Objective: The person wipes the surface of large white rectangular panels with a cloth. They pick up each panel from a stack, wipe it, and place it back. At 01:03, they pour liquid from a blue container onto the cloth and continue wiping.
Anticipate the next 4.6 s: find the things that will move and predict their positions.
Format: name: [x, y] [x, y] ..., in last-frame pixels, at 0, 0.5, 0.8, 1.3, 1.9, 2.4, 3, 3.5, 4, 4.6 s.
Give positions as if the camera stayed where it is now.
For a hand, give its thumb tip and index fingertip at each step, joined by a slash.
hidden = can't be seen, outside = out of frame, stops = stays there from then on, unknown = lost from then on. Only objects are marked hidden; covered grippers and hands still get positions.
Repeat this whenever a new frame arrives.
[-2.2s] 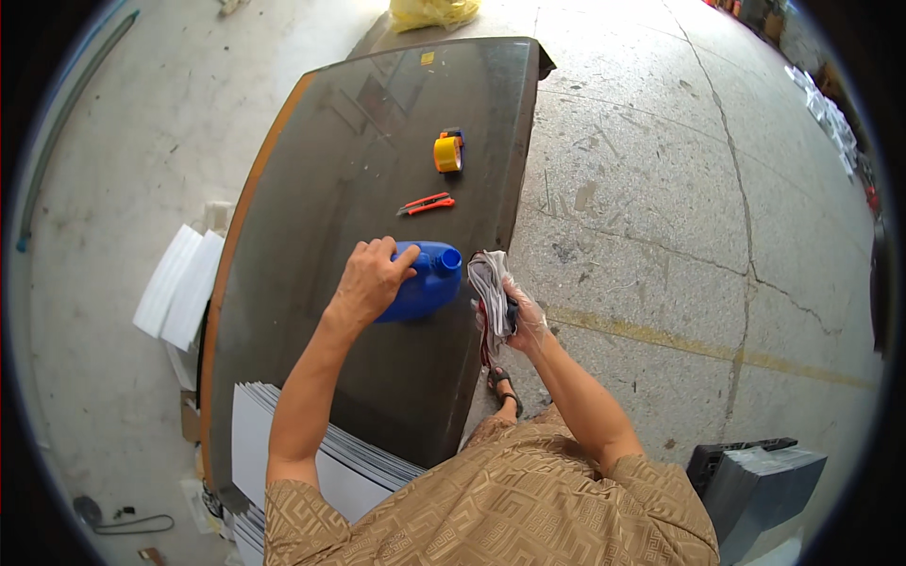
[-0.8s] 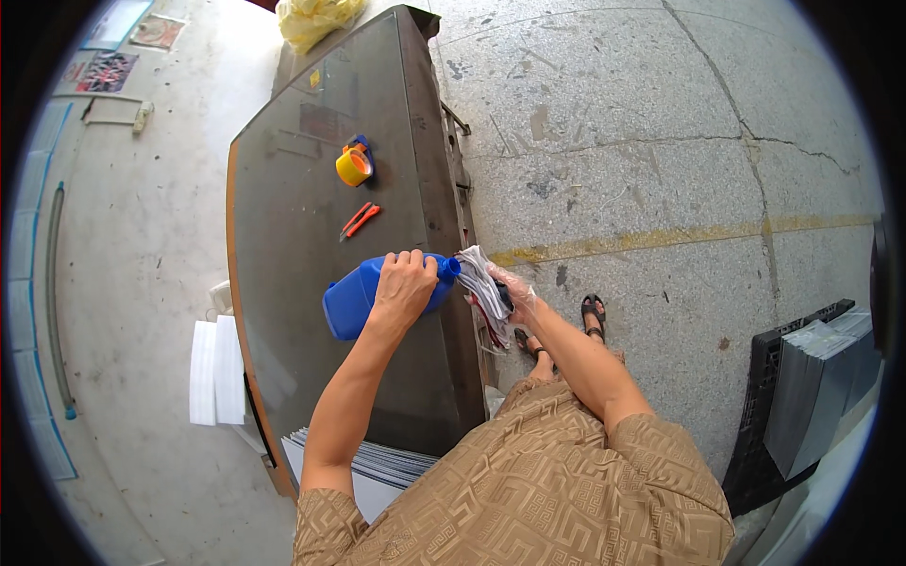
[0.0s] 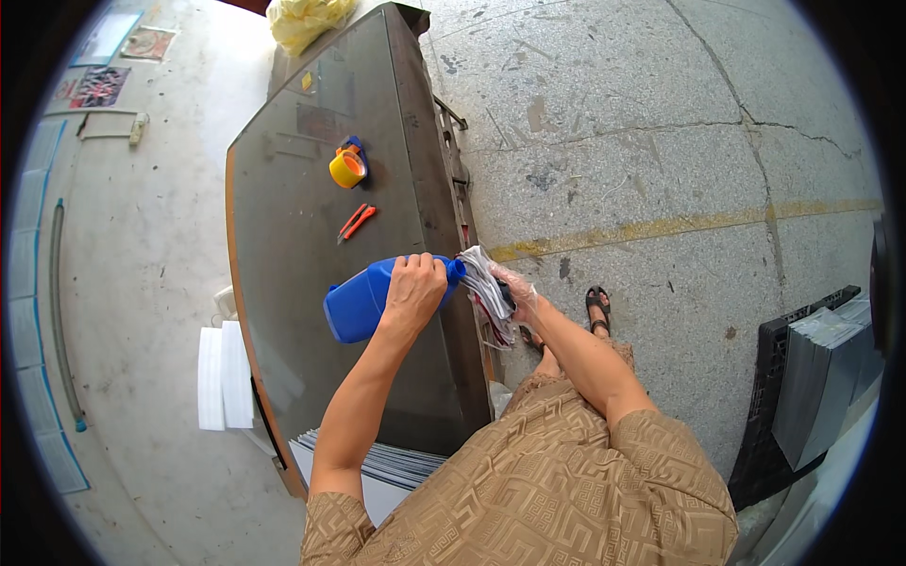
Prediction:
left hand: [442, 283]/[431, 273] [440, 274]/[437, 271] [442, 272]/[439, 270] [447, 269]/[444, 268] [441, 280]/[431, 272] [438, 294]/[429, 284] [452, 295]/[444, 287] [455, 297]/[447, 286] [456, 291]/[454, 289] [422, 288]/[409, 276]

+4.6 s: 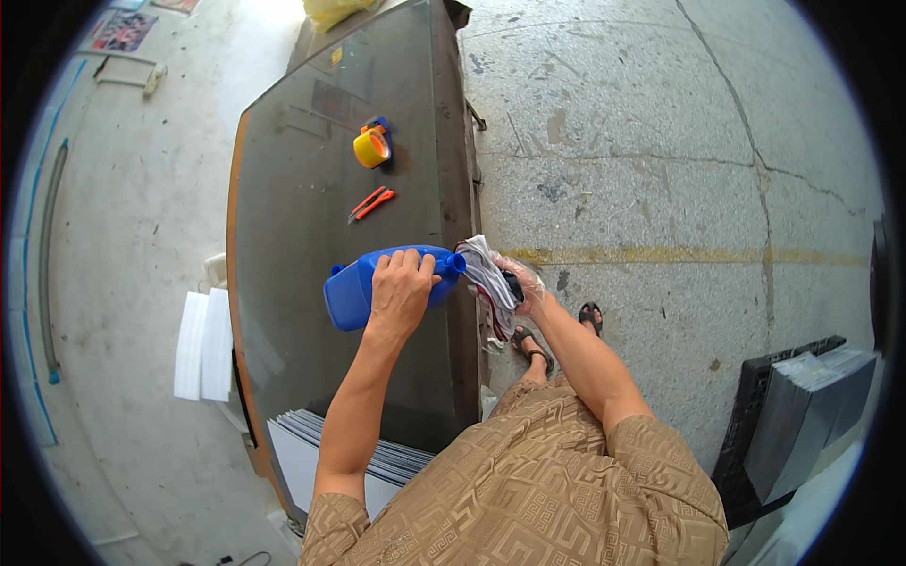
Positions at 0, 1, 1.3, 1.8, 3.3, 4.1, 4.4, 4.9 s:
blue plastic jug: [386, 286] [340, 318] [337, 299] [322, 294] stops
grey cloth with dark red trim: [488, 283] [414, 249] [400, 257] [351, 291] [370, 553] [381, 533] [331, 543] [412, 555]
left hand: [437, 278]/[427, 264] [309, 321]/[298, 314] [304, 298]/[294, 290] [306, 318]/[279, 306] outside outside [443, 564]/outside [463, 535]/[447, 540]
right hand: [495, 253]/[475, 262] [412, 205]/[376, 223] [397, 216]/[365, 230] [351, 249]/[319, 272] [360, 537]/[365, 543] [363, 528]/[373, 536] [317, 535]/[331, 546] [420, 545]/[406, 560]

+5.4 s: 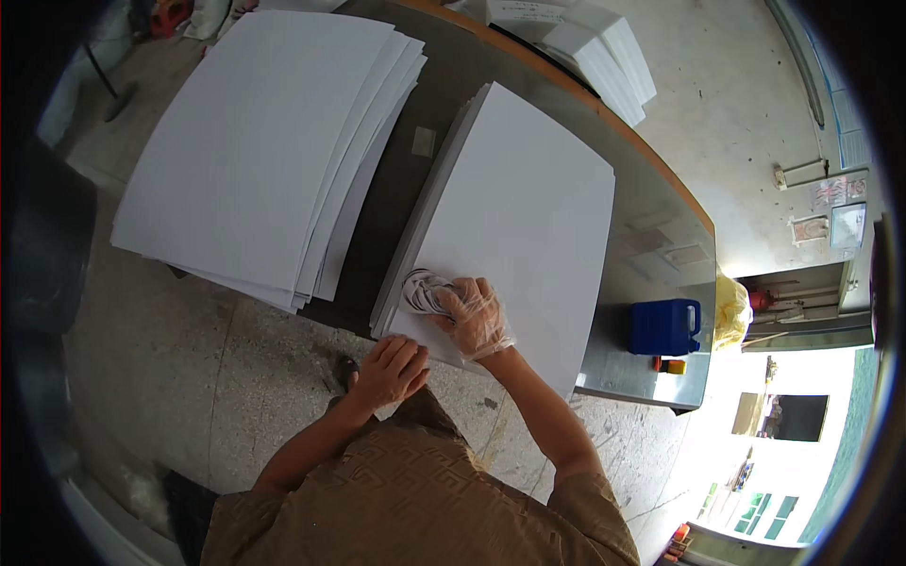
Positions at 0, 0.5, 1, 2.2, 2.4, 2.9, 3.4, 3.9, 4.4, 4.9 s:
grey cloth with dark red trim: [429, 293] [506, 92] [469, 335] [514, 375] [558, 250] [556, 190] [538, 258] [516, 264] [601, 188] [475, 277]
left hand: [427, 371]/[424, 352] [419, 379]/[418, 373] [418, 368]/[415, 359] [398, 369]/[399, 361] [396, 368]/[399, 362] [391, 366]/[399, 363] [408, 364]/[407, 351] stops
right hand: [436, 315]/[438, 290] [509, 99]/[510, 83] [473, 360]/[475, 331] [521, 395]/[524, 371] [561, 271]/[567, 249] [558, 204]/[563, 190] [539, 276]/[545, 259] [519, 282]/[520, 264] [611, 177]/[605, 179] [475, 295]/[478, 272]

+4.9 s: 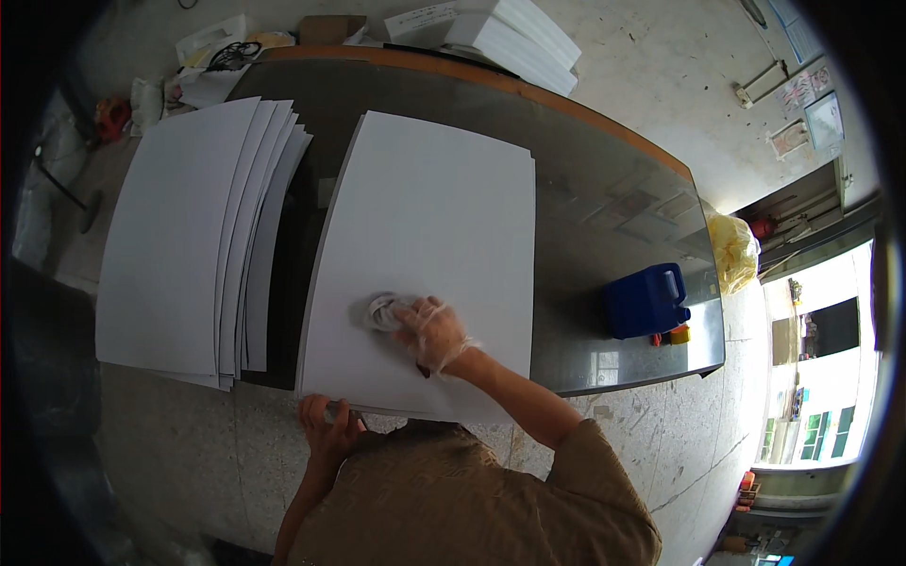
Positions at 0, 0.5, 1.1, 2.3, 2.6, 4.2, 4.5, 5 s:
grey cloth with dark red trim: [394, 316] [488, 216] [411, 247] [322, 266] [385, 367] [455, 218] [493, 383] [463, 336]
left hand: [350, 413]/[344, 403] [346, 411]/[343, 401] [350, 413]/[345, 403] [349, 418]/[346, 416] [346, 410]/[338, 408] [337, 397]/[321, 390] [321, 377]/[303, 370] [291, 368]/[290, 368]
right hand: [397, 334]/[397, 309] [473, 251]/[495, 219] [422, 264]/[426, 240] [337, 282]/[328, 268] [411, 384]/[412, 374] [463, 236]/[467, 225] [510, 397]/[514, 375] [474, 342]/[485, 315]

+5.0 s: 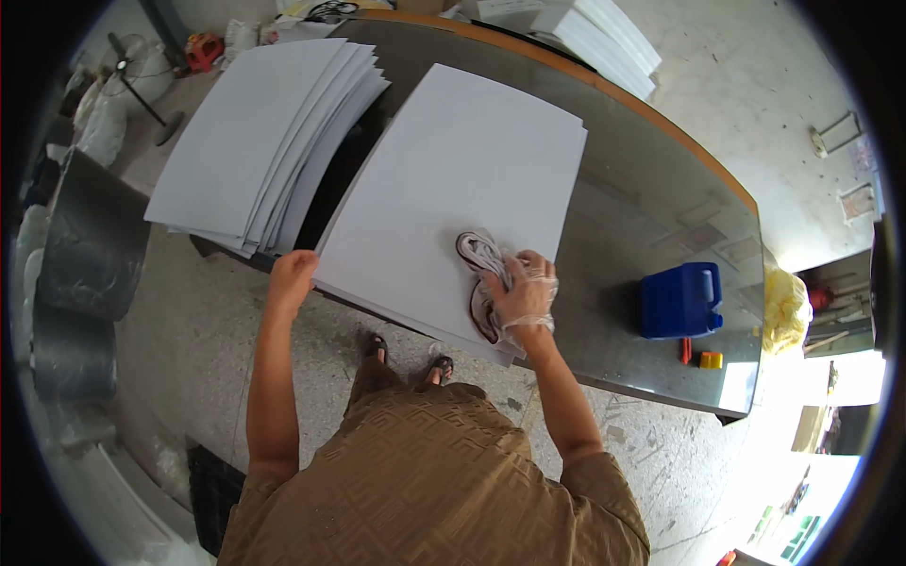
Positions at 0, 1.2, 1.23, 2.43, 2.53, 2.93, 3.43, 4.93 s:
grey cloth with dark red trim: [484, 275] [410, 160] [413, 141] [601, 303] [596, 323] [525, 264] [414, 261] [386, 211]
large white panel: [460, 205] [481, 197] [481, 199] [464, 196] [467, 197] [269, 109] [244, 142] [252, 133]
left hand: [314, 257]/[315, 261] [348, 275]/[353, 266] [348, 277]/[354, 269] [361, 293]/[364, 270] [363, 285]/[361, 259] [166, 233]/[162, 214] [171, 214]/[174, 213] [359, 315]/[354, 301]
right hand: [491, 277]/[509, 254] [414, 175]/[413, 142] [420, 156]/[421, 125] [610, 304]/[605, 291] [612, 317]/[605, 303] [531, 288]/[525, 254] [445, 240]/[487, 207] [392, 229]/[381, 196]

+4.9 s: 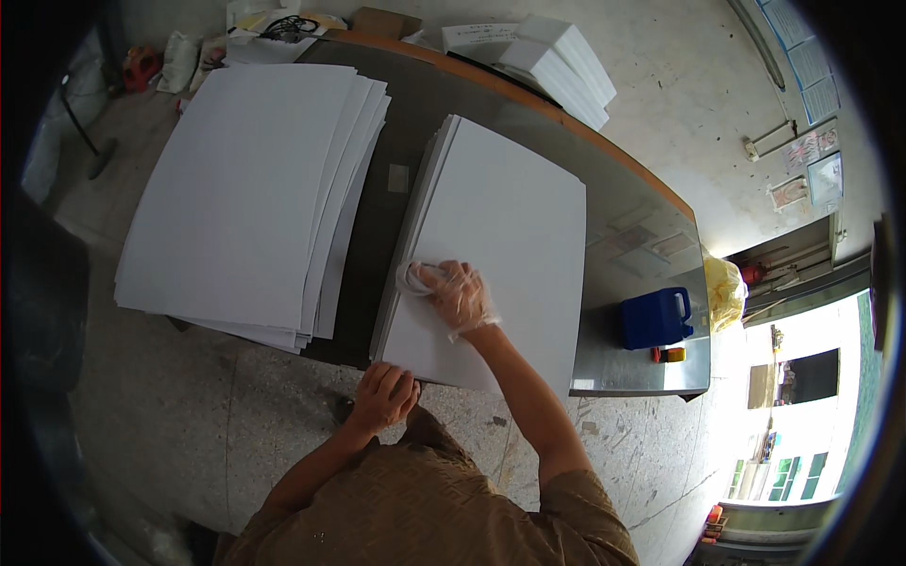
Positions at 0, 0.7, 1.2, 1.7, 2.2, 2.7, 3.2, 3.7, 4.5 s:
grey cloth with dark red trim: [420, 279] [467, 165] [462, 319] [509, 205] [516, 315] [541, 216] [548, 291] [559, 218] [563, 400]
left hand: [413, 388]/[411, 377] [408, 396]/[402, 394] [403, 388]/[399, 387] [395, 397]/[393, 391] [396, 388]/[393, 384] [391, 393]/[385, 388] [387, 392]/[384, 386] [389, 392]/[386, 384] [387, 341]/[373, 328]
right hand: [429, 296]/[419, 265] [465, 185]/[471, 167] [480, 330]/[475, 306] [511, 222]/[518, 201] [526, 327]/[529, 304] [540, 233]/[549, 214] [552, 302]/[560, 283] [555, 230]/[565, 215] [585, 380]/[566, 373]

